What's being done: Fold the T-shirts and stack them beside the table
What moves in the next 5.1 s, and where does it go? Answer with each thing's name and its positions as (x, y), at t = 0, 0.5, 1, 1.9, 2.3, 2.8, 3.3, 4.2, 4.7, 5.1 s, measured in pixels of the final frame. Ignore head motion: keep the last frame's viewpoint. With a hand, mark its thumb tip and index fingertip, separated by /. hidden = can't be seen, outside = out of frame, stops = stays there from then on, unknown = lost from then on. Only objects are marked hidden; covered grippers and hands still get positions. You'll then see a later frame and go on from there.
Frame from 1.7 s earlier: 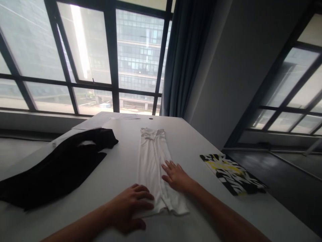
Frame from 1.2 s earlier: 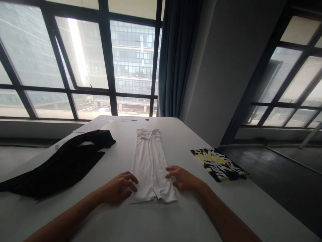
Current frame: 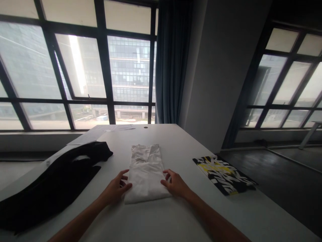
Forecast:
white T-shirt: (146, 173) (148, 176) (147, 175) (145, 181) (143, 183) (139, 182) (158, 157) (173, 147) (194, 148) (200, 150)
left hand: (132, 185)/(129, 173) (131, 192)/(131, 194) (137, 204)/(143, 195) (134, 156)/(131, 158) (140, 178)/(137, 169) (137, 180)/(133, 169) (134, 185)/(132, 175) stops
right hand: (162, 183)/(162, 176) (170, 187)/(167, 188) (160, 209)/(154, 186) (154, 158)/(155, 153) (144, 175)/(146, 166) (138, 190)/(139, 176) (151, 165)/(155, 157) (173, 152)/(170, 151) (184, 149)/(186, 148) (188, 152)/(194, 151)

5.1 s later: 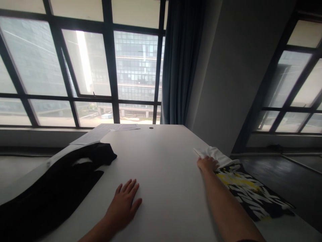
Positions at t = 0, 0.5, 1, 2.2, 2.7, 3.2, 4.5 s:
black Nike T-shirt: (58, 186) (58, 186) hidden (140, 196) (132, 194) (140, 162) (146, 195)
left hand: (141, 198)/(140, 184) (129, 184)/(130, 180) unknown
right hand: (201, 157)/(207, 157) (182, 166)/(180, 164) (178, 171)/(175, 167) (179, 211)/(172, 193) (189, 201)/(186, 203) (233, 104)/(224, 111) (179, 162)/(181, 157)

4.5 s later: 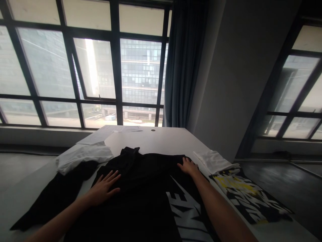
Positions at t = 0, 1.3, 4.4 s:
black Nike T-shirt: (146, 195) (144, 185) (150, 199)
left hand: (119, 189)/(122, 175) (90, 189)/(94, 182) unknown
right hand: (178, 164)/(182, 159) (165, 184)/(165, 172) (227, 208)/(220, 191)

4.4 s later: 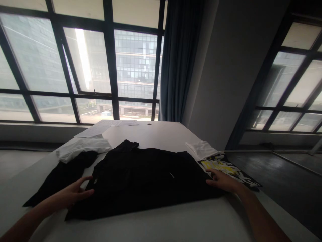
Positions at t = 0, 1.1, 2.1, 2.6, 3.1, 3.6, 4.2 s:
black Nike T-shirt: (146, 182) (144, 182) (143, 184) (150, 180) (145, 187) (144, 192) (144, 192)
right hand: (209, 183)/(205, 172) (201, 175)/(195, 165) (186, 170)/(186, 171) (186, 169)/(186, 170) (190, 170)/(189, 161) (192, 167)/(190, 167) (194, 165)/(192, 159)

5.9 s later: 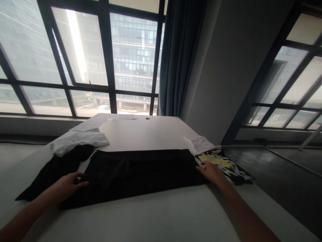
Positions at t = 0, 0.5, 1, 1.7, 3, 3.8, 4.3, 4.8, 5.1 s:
black Nike T-shirt: (143, 173) (143, 175) (143, 179) (141, 177) (144, 175) (151, 169) (159, 169) (140, 166) (137, 169)
right hand: (197, 167)/(200, 164) (203, 167)/(203, 168) (206, 177)/(206, 172) (183, 174)/(180, 166) (184, 175)/(182, 167) (188, 164)/(185, 162) (191, 163)/(187, 162) (171, 178)/(164, 171) (158, 173)/(153, 166)

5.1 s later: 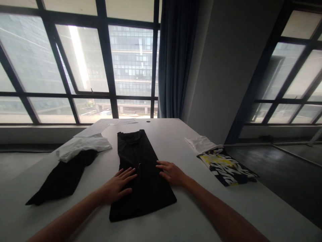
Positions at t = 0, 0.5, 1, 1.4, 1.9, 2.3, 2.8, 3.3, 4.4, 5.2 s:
black Nike T-shirt: (139, 171) (139, 170) (133, 175) (136, 174) (137, 176) (138, 174) (138, 179) (138, 177) (138, 178) (134, 183)
left hand: (131, 191)/(138, 175) (129, 188)/(135, 175) (98, 199)/(107, 196) (109, 195)/(112, 199) unknown
right hand: (160, 175)/(155, 168) (163, 176)/(157, 170) (163, 183)/(157, 183) (166, 178)/(160, 180) (160, 167)/(162, 168) (162, 179)/(161, 176) (170, 190)/(165, 191) (166, 176)/(159, 178) (149, 186)/(146, 172) (139, 178)/(143, 164)

